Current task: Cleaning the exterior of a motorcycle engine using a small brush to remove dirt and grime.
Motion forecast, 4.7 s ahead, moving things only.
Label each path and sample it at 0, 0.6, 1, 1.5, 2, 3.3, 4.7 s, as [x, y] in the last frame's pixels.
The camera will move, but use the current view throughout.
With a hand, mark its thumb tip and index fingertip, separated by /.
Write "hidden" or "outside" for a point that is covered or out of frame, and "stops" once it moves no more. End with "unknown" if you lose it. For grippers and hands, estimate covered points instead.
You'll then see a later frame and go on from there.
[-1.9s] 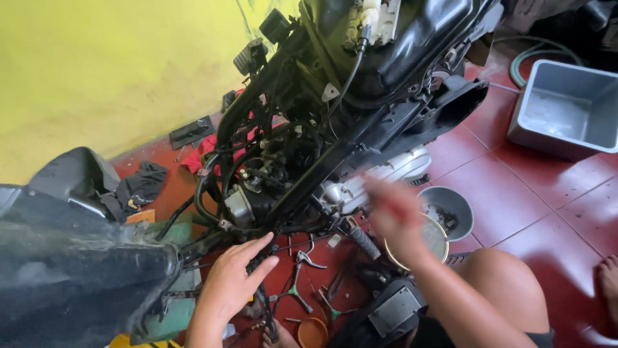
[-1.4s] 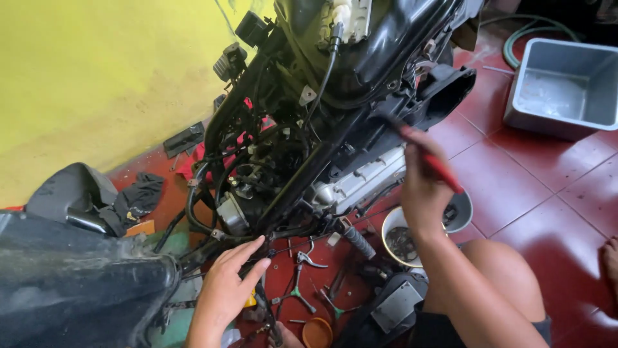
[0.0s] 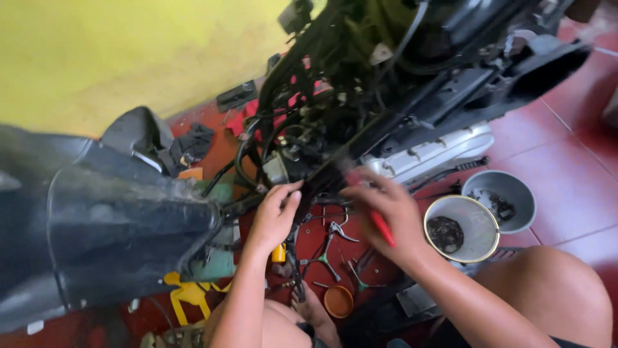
small red-handled brush: [367, 201] [323, 251] [324, 249] [334, 220] [331, 227] [336, 224] [336, 226]
left hand: [298, 191]/[302, 182] [282, 191]/[286, 180] [271, 200]/[275, 186] [277, 204]/[281, 188] [281, 210]/[283, 196] [307, 200]/[302, 181] [298, 204]/[298, 181]
right hand: [354, 212]/[339, 198] [312, 259]/[310, 245] [313, 250]/[305, 240] [320, 224]/[324, 219] [322, 218]/[324, 214] [328, 221]/[328, 219] [331, 217]/[331, 227]

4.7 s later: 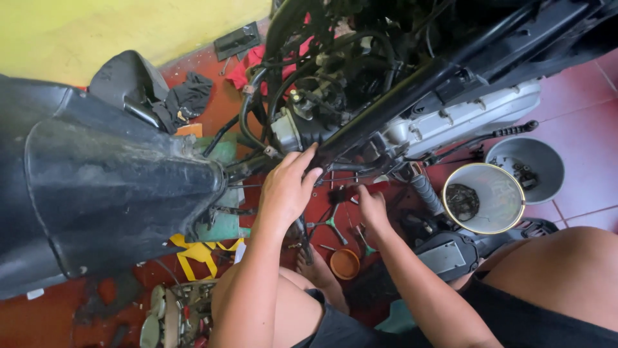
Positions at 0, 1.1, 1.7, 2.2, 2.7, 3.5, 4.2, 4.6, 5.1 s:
small red-handled brush: [353, 192] [352, 171] [349, 173] stops
left hand: [317, 170]/[317, 143] [308, 188]/[314, 161] [307, 192]/[313, 163] [304, 192]/[308, 163] [302, 195]/[307, 164] [303, 195]/[307, 166] [303, 196]/[310, 167] stops
right hand: [349, 183]/[347, 193] [335, 170]/[340, 170] [332, 173]/[336, 169] [333, 175]/[337, 176] [331, 172]/[341, 167] [333, 170]/[343, 179] [333, 169]/[337, 173] [333, 171]/[335, 165] [330, 172]/[337, 173]

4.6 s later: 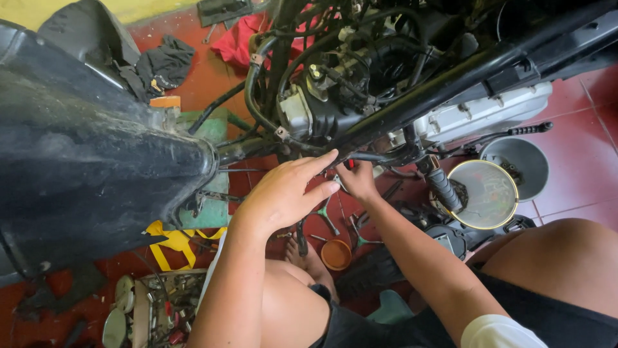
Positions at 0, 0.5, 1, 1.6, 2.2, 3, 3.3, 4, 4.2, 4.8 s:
small red-handled brush: [351, 165] [348, 164] [352, 166] [355, 172] [506, 170] [478, 188] [467, 185] [462, 175] [459, 175] [452, 183]
black wiring harness cable: [300, 233] [300, 233] [300, 233] [300, 233] [300, 233] [300, 233] [300, 233] [296, 215] [295, 213] [300, 213]
left hand: [331, 184]/[335, 153] [330, 184]/[334, 154] [327, 184]/[333, 153] [324, 185]/[328, 150] [331, 193]/[330, 158] [352, 176]/[348, 143] [348, 203]/[347, 169] [308, 211]/[296, 214] [310, 205]/[295, 215] [320, 205]/[296, 213]
right hand: [336, 159]/[337, 152] [333, 159]/[338, 161] [335, 162]/[342, 166] [344, 180]/[340, 175] [458, 162]/[442, 148] [452, 186]/[444, 167] [443, 180]/[439, 158] [444, 179]/[433, 161] [440, 177]/[434, 162] [436, 185]/[427, 170]

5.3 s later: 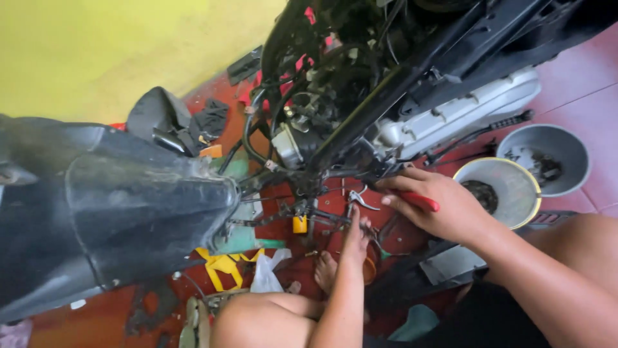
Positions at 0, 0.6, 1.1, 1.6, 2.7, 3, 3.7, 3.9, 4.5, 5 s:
small red-handled brush: [404, 194] [400, 189] [382, 198] [407, 174] [414, 160] [345, 221] [343, 202] [339, 209] [337, 219] [337, 218]
black wiring harness cable: [336, 218] [338, 199] [326, 203] stops
left hand: [357, 202]/[363, 215] [377, 203]/[381, 204] [257, 173]/[262, 162] [268, 191]/[269, 172] [265, 212]/[263, 186] [282, 209]/[282, 184] [325, 215]/[321, 206] [321, 214]/[317, 208] [321, 221]/[319, 212] [323, 222]/[320, 213]
right hand: [382, 197]/[378, 185] [379, 192]/[371, 177] [371, 197]/[360, 186] [388, 177]/[372, 164] [395, 162]/[381, 152] [330, 229]/[323, 210] [382, 129]/[393, 90] outside outside outside

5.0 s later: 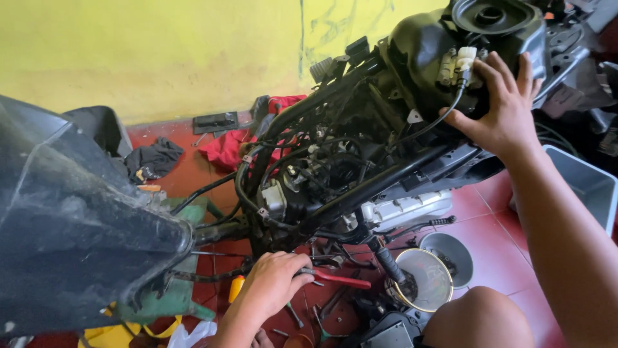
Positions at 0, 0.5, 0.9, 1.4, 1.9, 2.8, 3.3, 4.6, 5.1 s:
small red-handled brush: [326, 276] [322, 272] [323, 271] [319, 272] [333, 262] [443, 264] [448, 286] [393, 294] [388, 286]
left hand: [313, 278]/[309, 270] [313, 274]/[308, 266] [314, 273]/[310, 267] [313, 273]/[308, 267] [320, 263]/[319, 255] [341, 269]/[339, 256] [352, 264]/[349, 250] [297, 257]/[300, 230] [310, 274]/[311, 249]
right hand: [446, 117]/[476, 63] [449, 119]/[476, 66] [453, 122]/[489, 81] [460, 155]/[486, 120] [358, 280]/[354, 255] [452, 260]/[444, 256] [457, 276]/[444, 274] [393, 300]/[388, 287] [393, 297]/[389, 286]

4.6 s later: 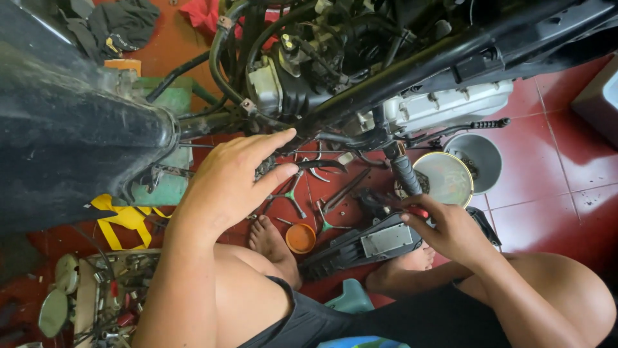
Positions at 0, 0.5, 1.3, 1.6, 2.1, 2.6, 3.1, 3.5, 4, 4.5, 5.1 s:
small red-handled brush: [406, 207] [403, 201] [407, 172] [444, 173] [487, 132] [469, 139] [510, 122] [475, 137] [478, 127] [452, 148] [516, 124]
left hand: [289, 168]/[296, 131] [307, 185]/[312, 152] [320, 179]/[326, 150] [326, 173]/[330, 144] [332, 164]/[334, 141] [330, 167]/[330, 142] [330, 166]/[333, 141] [327, 156]/[326, 135] [327, 165]/[328, 141] [318, 168]/[318, 142] [326, 169]/[326, 138]
right hand: [404, 214]/[401, 199] [405, 214]/[403, 201] [413, 188]/[407, 174] [448, 188]/[444, 172] [494, 141]/[487, 129] [464, 143]/[459, 129] [513, 132]/[505, 117] [475, 141]/[464, 127] [472, 142]/[470, 124] [453, 155]/[452, 137] [499, 136]/[498, 118]

